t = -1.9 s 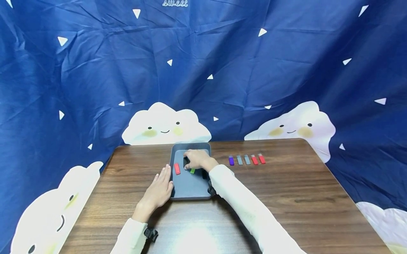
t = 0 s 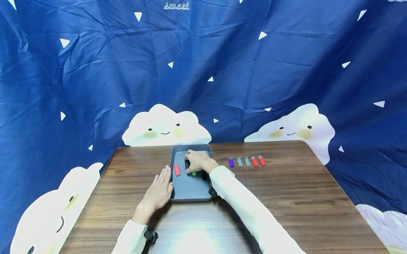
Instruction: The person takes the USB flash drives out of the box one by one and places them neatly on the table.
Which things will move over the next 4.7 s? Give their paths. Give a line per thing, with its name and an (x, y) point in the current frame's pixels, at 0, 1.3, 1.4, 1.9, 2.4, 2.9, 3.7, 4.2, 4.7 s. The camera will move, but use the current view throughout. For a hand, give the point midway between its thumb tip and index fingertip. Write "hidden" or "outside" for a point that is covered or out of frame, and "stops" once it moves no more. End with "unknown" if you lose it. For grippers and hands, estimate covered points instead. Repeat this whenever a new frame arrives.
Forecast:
black USB flash drive: (188, 164) (192, 162) (192, 161) (198, 162) (206, 165) (212, 167) (222, 169) (230, 173) (235, 175)
right hand: (190, 165) (195, 162) (195, 162) (201, 162) (209, 165) (215, 167) (226, 170) (233, 172) (238, 175)

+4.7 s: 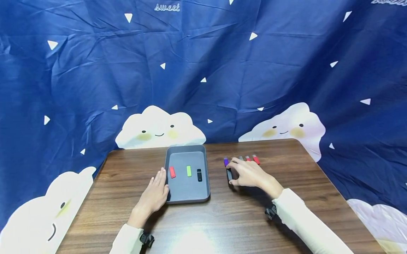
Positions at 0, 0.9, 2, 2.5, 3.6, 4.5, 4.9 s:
right hand: (232, 175) (233, 178) (234, 179) (234, 175) (225, 168) (212, 163) (203, 162)

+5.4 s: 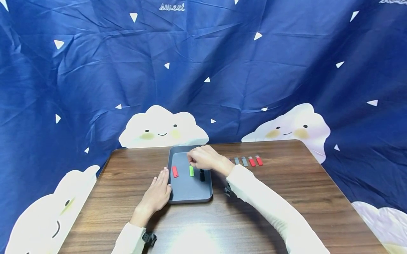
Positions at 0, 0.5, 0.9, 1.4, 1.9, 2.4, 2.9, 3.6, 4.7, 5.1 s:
red USB flash drive: (176, 171) (176, 171) (176, 171) (176, 171) (176, 171) (175, 171) (175, 172) (179, 172) (183, 170) (185, 169)
right hand: (197, 162) (192, 161) (189, 162) (183, 164) (181, 167) (179, 170) (180, 172) (184, 172) (187, 170) (190, 170)

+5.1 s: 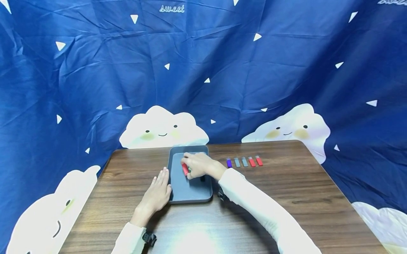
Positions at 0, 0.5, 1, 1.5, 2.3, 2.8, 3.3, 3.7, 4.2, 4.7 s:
red USB flash drive: (185, 169) (191, 169) (198, 168) (203, 167) (217, 165) (226, 165) (235, 167) (239, 168) (242, 172) (242, 175)
right hand: (190, 170) (196, 170) (202, 169) (207, 168) (222, 166) (230, 165) (239, 167) (243, 169) (245, 172) (245, 173)

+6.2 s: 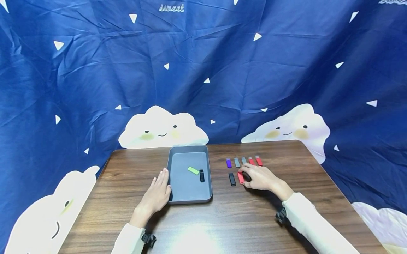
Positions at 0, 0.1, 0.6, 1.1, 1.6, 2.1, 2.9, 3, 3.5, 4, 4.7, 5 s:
right hand: (246, 176) (246, 176) (243, 172) (236, 169) (226, 165) (217, 164) (202, 166) (201, 166) (196, 163) (196, 163) (197, 168) (197, 171)

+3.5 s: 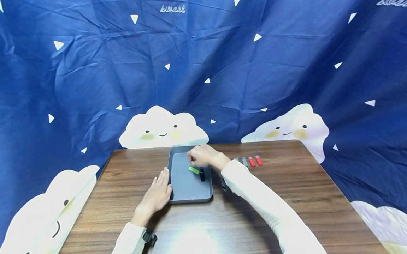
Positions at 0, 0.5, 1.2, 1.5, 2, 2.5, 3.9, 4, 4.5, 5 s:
green USB flash drive: (194, 170) (194, 170) (193, 169) (192, 169) (191, 170) (191, 170) (196, 171) (196, 171) (202, 171) (208, 170)
right hand: (197, 163) (196, 163) (198, 167) (197, 171) (196, 171) (196, 171) (199, 172) (200, 172) (205, 171) (211, 170)

